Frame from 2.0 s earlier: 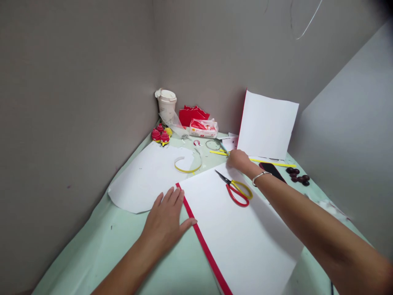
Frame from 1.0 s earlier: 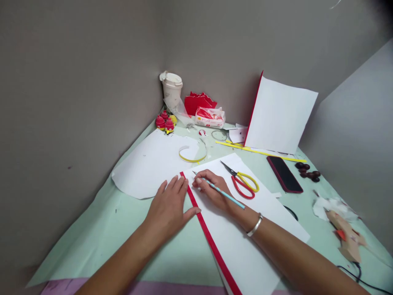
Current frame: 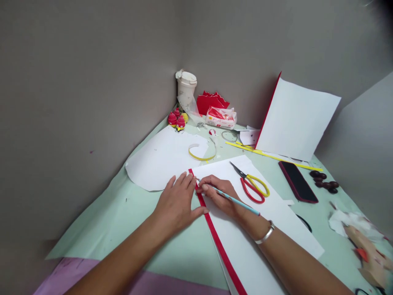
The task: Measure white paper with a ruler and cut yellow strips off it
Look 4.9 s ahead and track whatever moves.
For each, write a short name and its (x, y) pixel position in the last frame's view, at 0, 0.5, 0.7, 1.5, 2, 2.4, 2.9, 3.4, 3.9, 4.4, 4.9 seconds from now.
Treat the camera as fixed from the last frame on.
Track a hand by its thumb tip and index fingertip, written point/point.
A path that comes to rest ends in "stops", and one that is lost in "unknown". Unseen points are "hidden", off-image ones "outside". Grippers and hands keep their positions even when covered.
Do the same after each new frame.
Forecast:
light blue pencil: (228, 197) (234, 181) (230, 184) (228, 194) (229, 172) (220, 172) (218, 173) stops
long red strip: (214, 234) (213, 231) (212, 230) (213, 232) (211, 229) stops
right hand: (204, 187)/(199, 187) (218, 167)/(206, 171) (214, 171)/(203, 172) (206, 184)/(197, 176) (208, 164)/(204, 170) (201, 167)/(199, 172) (201, 168)/(197, 171) (200, 168)/(196, 170) (200, 169)/(196, 172) (201, 170)/(198, 173) (202, 171)/(199, 175)

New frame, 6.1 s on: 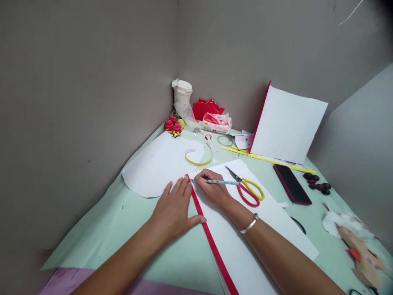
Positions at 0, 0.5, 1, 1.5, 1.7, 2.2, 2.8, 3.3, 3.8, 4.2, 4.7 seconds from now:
light blue pencil: (216, 182) (216, 183) (217, 186) (218, 189) (219, 190) (220, 192) (222, 196) (225, 201) (228, 206) (230, 210) (233, 216)
long red strip: (208, 234) (208, 235) (209, 236) (209, 237) (210, 237) (210, 238) (211, 239) (212, 241) (212, 242) stops
right hand: (199, 178)/(196, 183) (200, 179)/(197, 184) (200, 181)/(198, 187) (201, 183)/(198, 188) (202, 184)/(198, 189) (203, 186)/(200, 191) (205, 190)/(201, 195) (206, 193)/(203, 199) (209, 199)/(205, 203) (211, 202)/(207, 207) (214, 207)/(209, 212)

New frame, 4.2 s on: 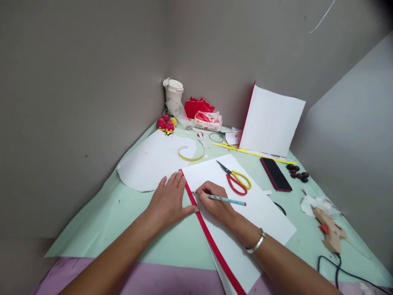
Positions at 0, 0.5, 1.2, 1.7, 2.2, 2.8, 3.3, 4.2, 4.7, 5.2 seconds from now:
light blue pencil: (220, 198) (223, 203) (227, 211) (231, 216) (230, 218) (231, 219) (233, 222) (239, 230) (241, 234) (243, 236)
right hand: (203, 193)/(199, 198) (205, 197)/(201, 202) (208, 203)/(204, 208) (209, 205)/(205, 211) (210, 206)/(205, 211) (210, 207)/(206, 214) (211, 210)/(207, 216) (215, 217)/(211, 223) (217, 221)/(214, 227) (217, 221)/(214, 229)

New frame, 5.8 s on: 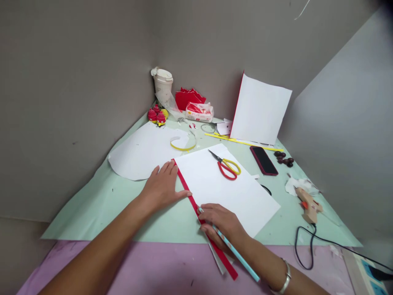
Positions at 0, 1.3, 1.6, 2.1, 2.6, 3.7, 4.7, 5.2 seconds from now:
light blue pencil: (228, 244) (212, 234) (212, 234) (214, 234) (216, 235) (217, 235) stops
long red strip: (198, 211) (190, 200) stops
white paper sheet: (227, 195) (223, 188) stops
left hand: (191, 192)/(179, 166) (184, 181)/(179, 168) (183, 183)/(185, 187) (186, 198)/(188, 189) (195, 217)/(190, 191) (196, 220)/(191, 192) stops
right hand: (204, 225)/(198, 223) (199, 216)/(189, 217) (200, 217)/(189, 217) (205, 221)/(189, 212) (206, 227)/(191, 213) (207, 228)/(192, 219) stops

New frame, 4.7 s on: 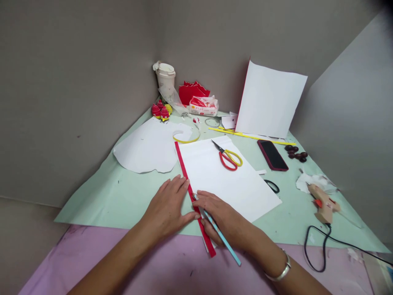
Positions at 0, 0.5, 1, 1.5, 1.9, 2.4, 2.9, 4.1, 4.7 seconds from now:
light blue pencil: (217, 230) (217, 230) (228, 207) (228, 190) (221, 192) (220, 193) (220, 193) (222, 196) (224, 198)
right hand: (206, 220)/(191, 209) (206, 220)/(191, 210) (210, 194)/(200, 191) (204, 187)/(198, 187) (200, 188)/(195, 187) (200, 187)/(194, 187) (201, 189)/(194, 189) (203, 192)/(195, 191) (204, 195)/(197, 195)

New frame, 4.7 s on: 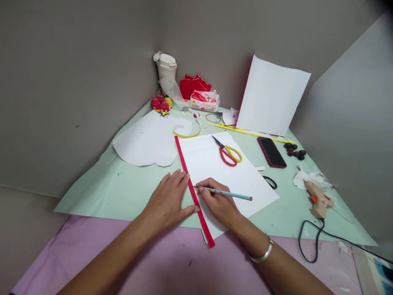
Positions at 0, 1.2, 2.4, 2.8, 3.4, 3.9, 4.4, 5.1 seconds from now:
light blue pencil: (223, 193) (231, 207) (240, 225) (242, 228) (242, 229) (243, 231) (245, 234) (249, 244)
right hand: (203, 190)/(196, 189) (208, 201)/(201, 200) (215, 215)/(207, 214) (215, 217)/(207, 216) (215, 218)/(208, 217) (215, 219)/(208, 217) (217, 222)/(208, 220) (220, 230)/(211, 227)

